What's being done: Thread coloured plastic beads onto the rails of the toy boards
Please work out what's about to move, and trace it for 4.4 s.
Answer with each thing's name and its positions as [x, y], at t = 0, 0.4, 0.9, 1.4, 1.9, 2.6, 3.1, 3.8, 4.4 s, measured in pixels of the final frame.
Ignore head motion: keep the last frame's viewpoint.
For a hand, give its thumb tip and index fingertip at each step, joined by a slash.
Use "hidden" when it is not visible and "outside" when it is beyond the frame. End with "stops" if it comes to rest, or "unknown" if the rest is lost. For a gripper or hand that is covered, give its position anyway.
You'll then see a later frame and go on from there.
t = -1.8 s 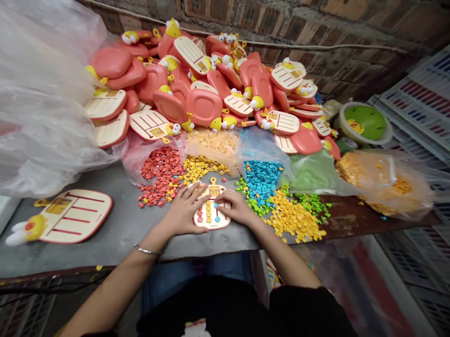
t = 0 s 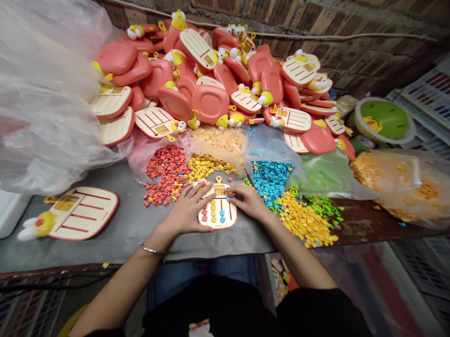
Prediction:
blue plastic bead: [228, 198] [222, 209] stops
blue plastic bead: hidden hidden hidden [227, 184] [227, 188] [221, 198] stops
green plastic bead: hidden hidden hidden hidden hidden hidden [244, 182] [231, 215] [231, 215]
right hand: [228, 198]/[224, 192] [221, 212]/[219, 208] [263, 181]/[260, 181] [228, 186]/[228, 184] [228, 187]/[230, 190] [225, 197]/[220, 199] [245, 191]/[239, 191] [234, 199]/[236, 201] [249, 203]/[244, 203]

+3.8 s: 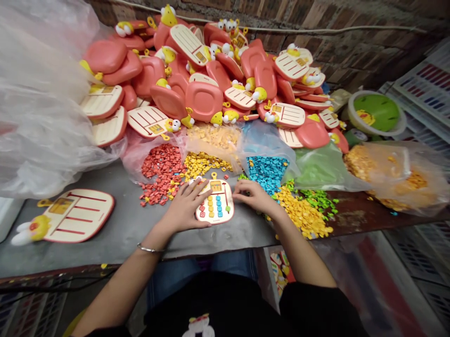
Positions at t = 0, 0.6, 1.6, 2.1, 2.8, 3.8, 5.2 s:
handful of yellow beads: hidden hidden hidden hidden hidden [308, 211] [239, 189]
right hand: [231, 195]/[233, 198] [246, 199]/[241, 199] [236, 179]/[231, 182] [231, 185]/[232, 188] [225, 182]/[223, 185] [298, 209]/[306, 201] [233, 187]/[232, 186]

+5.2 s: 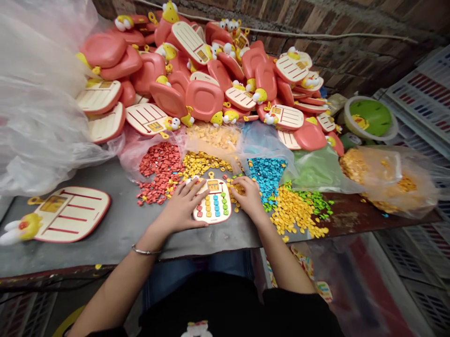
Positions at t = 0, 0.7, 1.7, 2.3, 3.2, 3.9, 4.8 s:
blue plastic bead: [217, 213] [217, 213] [217, 213] [217, 213] [217, 213] [217, 213] [212, 223]
blue plastic bead: [217, 208] [217, 208] [217, 208] [217, 208] [217, 208] [217, 208] [214, 218]
blue plastic bead: [216, 203] [216, 203] [216, 203] [216, 203] [216, 203] [216, 203] [217, 216]
blue plastic bead: [215, 198] [215, 198] [215, 198] [215, 198] [215, 198] [215, 198] [219, 211]
green plastic bead: [226, 213] [226, 213] [226, 213] [226, 213] [226, 213] [226, 213] [221, 226]
green plastic bead: [225, 207] [225, 207] [225, 207] [225, 207] [225, 207] [225, 207] [225, 222]
right hand: [232, 187]/[231, 186] [237, 191]/[232, 191] [240, 191]/[236, 192] [242, 219]/[235, 221] [220, 183]/[222, 188] [220, 184]/[222, 182] [230, 197]/[232, 196]

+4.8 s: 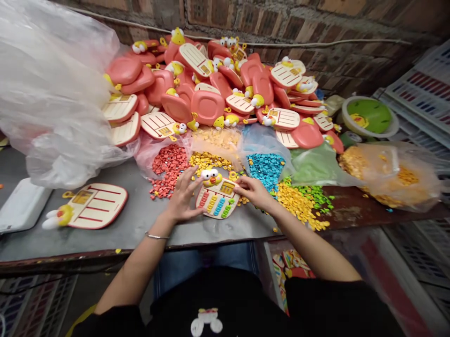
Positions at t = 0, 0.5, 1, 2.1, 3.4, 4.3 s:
cream and red rabbit toy board: [283, 119] [283, 119] [283, 119] [224, 215] [219, 209] [220, 208]
left hand: [208, 208]/[204, 177] [203, 194]/[207, 181] [203, 194]/[209, 188] [192, 184]/[196, 181] [213, 224]/[212, 189] [213, 225]/[214, 190]

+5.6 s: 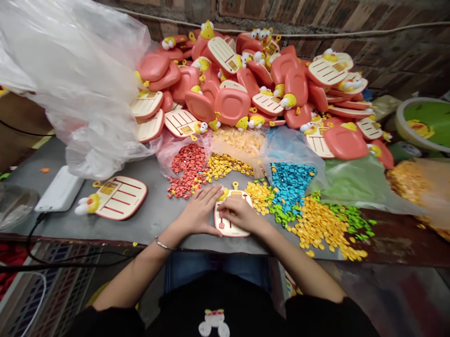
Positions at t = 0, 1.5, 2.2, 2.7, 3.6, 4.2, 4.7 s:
red plastic bead: hidden hidden [243, 192] [219, 205] [221, 209] stops
left hand: [225, 235]/[225, 191] [222, 226]/[220, 187] [223, 227]/[220, 188] [224, 229]/[220, 187] [223, 227]/[223, 188] stops
right hand: [220, 215]/[219, 215] [239, 186]/[238, 190] [237, 198]/[242, 192] [220, 205]/[219, 198] [244, 185]/[241, 187] [233, 199]/[230, 203] [228, 188]/[224, 187]

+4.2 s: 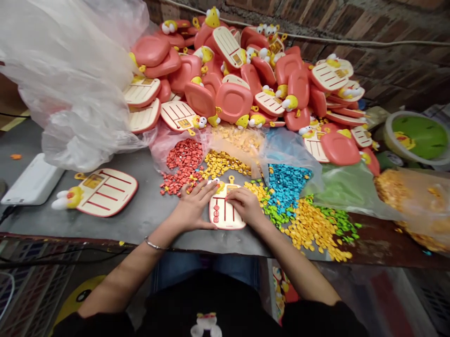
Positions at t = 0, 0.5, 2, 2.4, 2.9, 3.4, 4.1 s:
right hand: [229, 199]/[227, 203] [226, 187]/[221, 186] [244, 191]/[240, 192] [241, 191]/[235, 189] [243, 192]/[236, 189] [240, 201]/[237, 203] [226, 209]/[220, 203]

